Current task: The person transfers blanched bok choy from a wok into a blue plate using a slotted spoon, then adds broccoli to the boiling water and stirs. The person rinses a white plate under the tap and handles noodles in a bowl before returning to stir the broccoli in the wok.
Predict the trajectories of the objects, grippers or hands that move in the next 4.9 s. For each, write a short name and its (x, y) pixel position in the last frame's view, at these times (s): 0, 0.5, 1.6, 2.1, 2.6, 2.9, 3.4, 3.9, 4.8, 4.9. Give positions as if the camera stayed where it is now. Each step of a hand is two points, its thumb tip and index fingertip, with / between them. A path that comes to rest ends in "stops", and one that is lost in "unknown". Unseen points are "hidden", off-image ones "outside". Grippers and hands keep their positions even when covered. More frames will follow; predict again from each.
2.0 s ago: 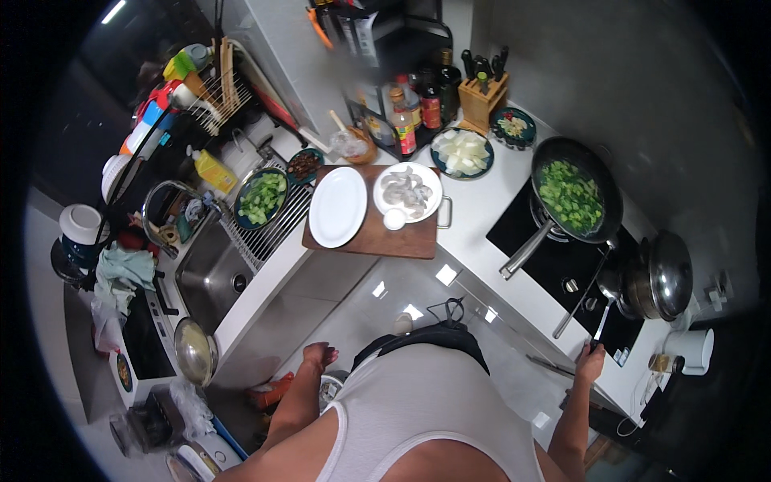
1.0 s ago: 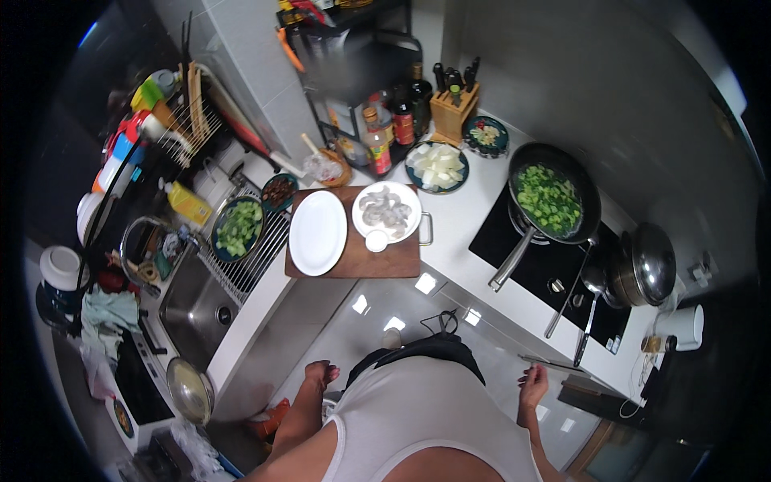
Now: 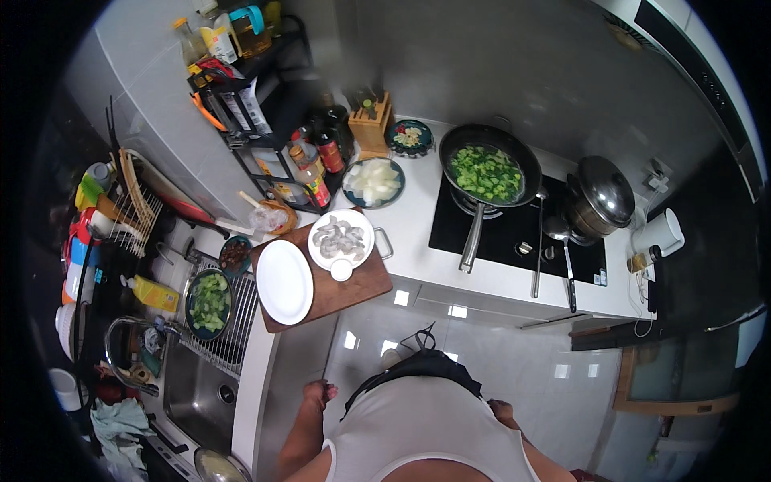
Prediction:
left hand: (324, 380)/(327, 380) (339, 391)/(342, 391) (353, 398)/(355, 398) (356, 404)/(361, 405) (353, 405)/(355, 404) (354, 401)/(357, 401) (358, 401)/(360, 402) (352, 403)/(354, 402) stops
right hand: (486, 404)/(488, 402) (507, 387)/(506, 387) (512, 397)/(514, 391) (516, 392)/(517, 386) (513, 398)/(514, 394) (513, 402)/(514, 397) stops

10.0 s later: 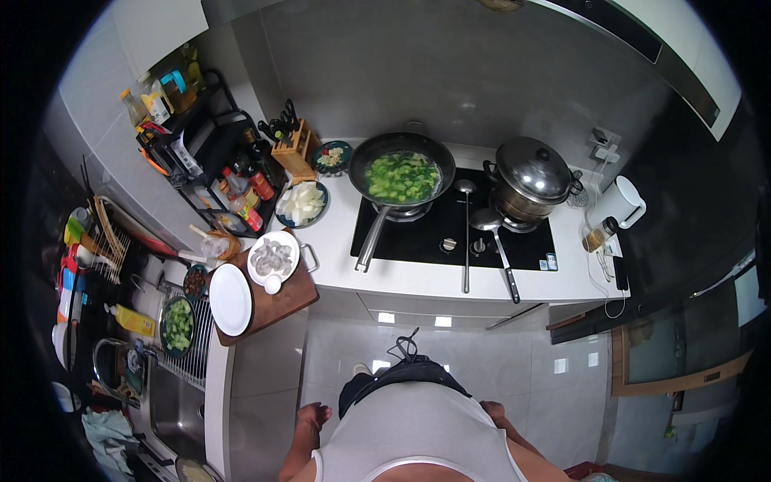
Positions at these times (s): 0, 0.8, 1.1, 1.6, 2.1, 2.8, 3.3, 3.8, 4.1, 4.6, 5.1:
left hand: (318, 404)/(321, 404) (318, 406)/(321, 405) (317, 405)/(320, 405) (314, 405)/(319, 403) (314, 398)/(317, 399) (336, 356)/(338, 361) (333, 357)/(333, 360) (303, 367)/(304, 369) (305, 384)/(308, 387) (315, 399)/(318, 399) (315, 421)/(317, 416)
right hand: (477, 406)/(478, 405) (483, 403)/(481, 403) (482, 406)/(481, 405) (482, 404)/(481, 403) (485, 402)/(483, 403) (445, 439)/(442, 441) (400, 470)/(395, 471) (425, 459)/(424, 462) (461, 434)/(459, 433) (477, 413)/(477, 411) (480, 401)/(481, 401)

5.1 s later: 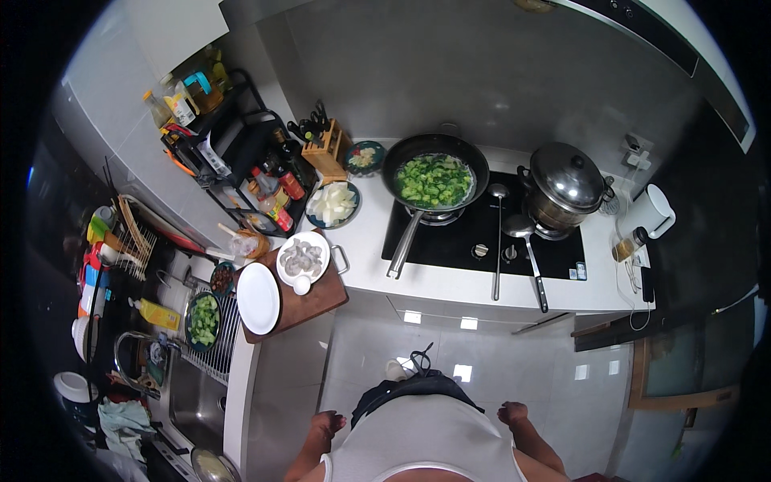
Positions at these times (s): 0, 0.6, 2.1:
left hand: (337, 418)/(340, 413) (329, 389)/(332, 389) (338, 387)/(341, 388)
right hand: (501, 406)/(502, 406) (478, 410)/(484, 406) (488, 407)/(492, 403)

